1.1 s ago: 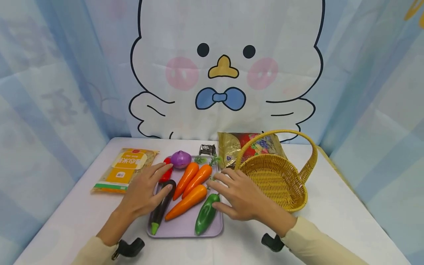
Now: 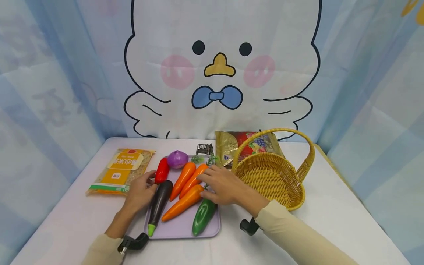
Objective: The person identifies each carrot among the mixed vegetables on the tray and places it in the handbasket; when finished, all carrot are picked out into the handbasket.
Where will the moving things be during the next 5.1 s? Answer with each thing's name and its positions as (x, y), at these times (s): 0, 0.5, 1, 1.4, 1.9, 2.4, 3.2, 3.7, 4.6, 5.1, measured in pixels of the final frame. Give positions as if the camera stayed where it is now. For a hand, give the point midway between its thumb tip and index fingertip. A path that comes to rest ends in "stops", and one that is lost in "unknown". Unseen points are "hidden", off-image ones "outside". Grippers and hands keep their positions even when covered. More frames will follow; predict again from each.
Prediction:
orange toy carrot: (184, 203) (184, 203) (183, 204) (182, 205) (182, 204) (182, 198) (189, 196) (200, 195) (227, 185) (243, 175)
right hand: (200, 186) (196, 190) (196, 192) (195, 193) (196, 194) (195, 188) (202, 186) (212, 187) (239, 180) (254, 170)

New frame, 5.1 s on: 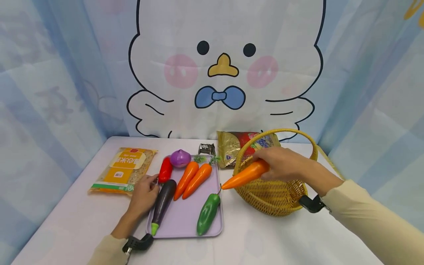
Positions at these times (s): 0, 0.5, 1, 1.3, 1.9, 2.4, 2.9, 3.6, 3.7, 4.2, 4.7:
orange toy carrot: (247, 174) (257, 169) (258, 170) (258, 173) (256, 177) (253, 174) (253, 173) (256, 174) stops
right hand: (257, 170) (266, 164) (267, 165) (268, 165) (266, 174) (261, 172) (260, 169) (260, 166) (260, 165) (257, 165) (251, 170)

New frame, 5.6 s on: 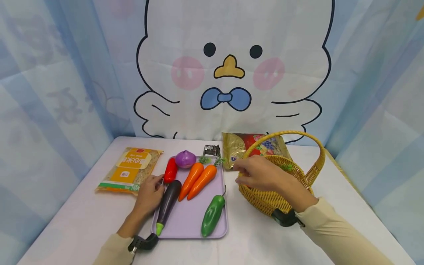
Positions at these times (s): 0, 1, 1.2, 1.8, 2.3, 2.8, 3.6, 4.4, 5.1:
right hand: (236, 177) (214, 176) (211, 175) (209, 174) (209, 173) (210, 175) (211, 177) (206, 174) (213, 180)

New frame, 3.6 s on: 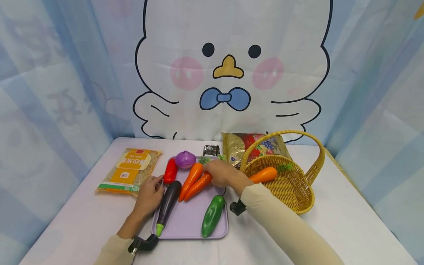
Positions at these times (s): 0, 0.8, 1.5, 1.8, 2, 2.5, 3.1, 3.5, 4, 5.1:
orange toy carrot: (199, 185) (195, 182) (202, 189) (208, 188) (215, 187) (230, 185) (255, 177) (265, 175) (267, 177) (264, 183)
right hand: (210, 177) (206, 174) (213, 180) (220, 181) (224, 181) (239, 180) (265, 174) (274, 174) (277, 176) (270, 180)

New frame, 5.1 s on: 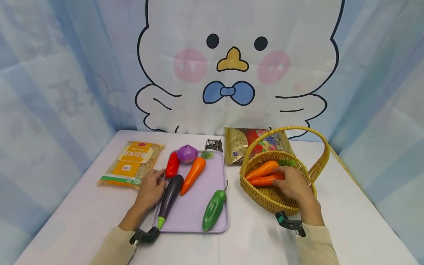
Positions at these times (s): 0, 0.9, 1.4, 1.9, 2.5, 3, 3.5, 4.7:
orange toy carrot: (193, 174) (193, 174) (193, 174) (193, 174) (193, 174) (202, 180) (206, 184) (194, 180)
right hand: (273, 176) (249, 174) (219, 174) (206, 168) (205, 171) (206, 172) stops

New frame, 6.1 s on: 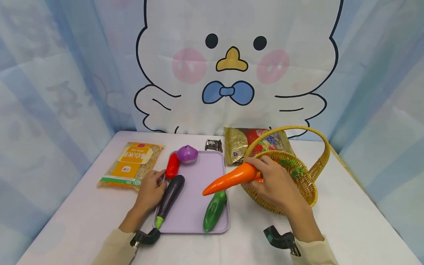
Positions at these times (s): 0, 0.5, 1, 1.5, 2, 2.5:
orange toy carrot: (232, 178) (260, 174) (273, 179) (275, 182) (274, 187) (275, 188)
right hand: (246, 173) (275, 174) (288, 181) (290, 186) (290, 195) (292, 190)

